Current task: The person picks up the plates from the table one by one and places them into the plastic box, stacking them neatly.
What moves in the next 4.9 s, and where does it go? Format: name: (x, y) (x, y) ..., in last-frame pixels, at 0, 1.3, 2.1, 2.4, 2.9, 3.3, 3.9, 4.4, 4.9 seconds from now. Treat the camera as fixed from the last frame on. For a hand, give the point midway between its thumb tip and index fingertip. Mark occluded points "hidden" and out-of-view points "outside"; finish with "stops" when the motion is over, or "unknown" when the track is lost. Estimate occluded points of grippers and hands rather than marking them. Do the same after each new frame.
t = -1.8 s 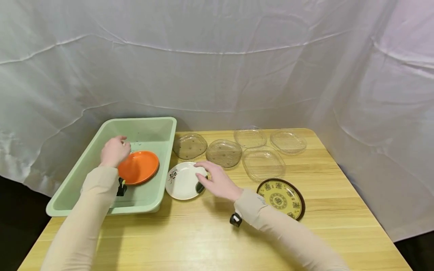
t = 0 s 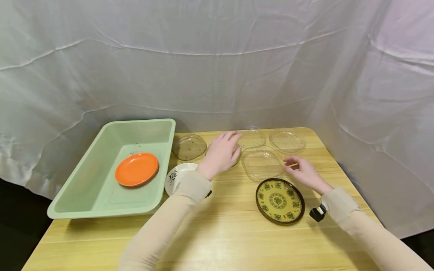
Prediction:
yellow patterned plate with dark rim: (279, 201) (279, 201) (279, 200) (278, 201) (277, 200) (275, 199) (271, 199) (263, 196) (255, 183)
left hand: (243, 140) (250, 178) (252, 181) (252, 181) (251, 180) (249, 179) (245, 176) (238, 170) (231, 158)
right hand: (284, 164) (283, 186) (283, 191) (282, 191) (279, 189) (276, 184) (272, 183) (266, 180) (263, 170)

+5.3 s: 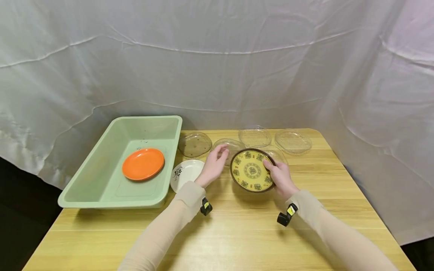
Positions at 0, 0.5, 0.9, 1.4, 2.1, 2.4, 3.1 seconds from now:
yellow patterned plate with dark rim: (253, 170) (248, 161) (245, 160) (240, 161) (238, 164) (238, 163) (234, 154)
left hand: (230, 147) (225, 142) (226, 142) (228, 145) (228, 150) (228, 150) (222, 140)
right hand: (264, 160) (260, 154) (257, 152) (253, 153) (251, 155) (250, 156) (256, 152)

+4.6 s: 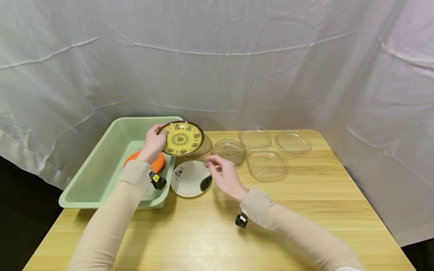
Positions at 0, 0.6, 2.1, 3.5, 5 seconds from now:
yellow patterned plate with dark rim: (180, 139) (159, 143) (139, 158) (139, 164) hidden
left hand: (168, 127) (147, 134) (129, 151) (127, 157) unknown
right hand: (207, 162) (179, 174) (161, 191) stops

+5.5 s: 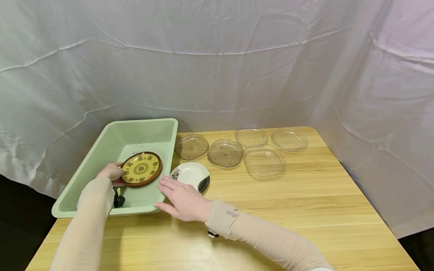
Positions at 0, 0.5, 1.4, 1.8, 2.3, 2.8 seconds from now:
right hand: (158, 195) (158, 195) (190, 173) (202, 172) (201, 177) (206, 179)

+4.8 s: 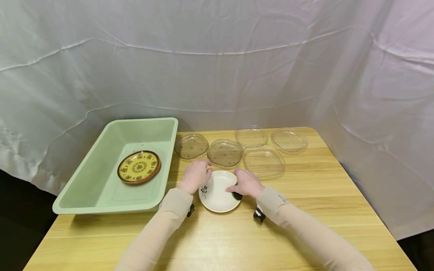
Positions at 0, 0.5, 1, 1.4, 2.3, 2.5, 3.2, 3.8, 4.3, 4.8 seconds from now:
white plate with flower and dark green patch: (220, 191) (223, 191) (230, 190) (235, 187) (241, 183) (242, 180) (245, 167) (242, 163) stops
left hand: (213, 166) (211, 164) (214, 160) (219, 159) (219, 155) (218, 153) (218, 141) (225, 141) (228, 144) (229, 147)
right hand: (231, 185) (234, 187) (241, 183) (247, 181) (254, 172) (255, 170) (259, 157) (257, 155) stops

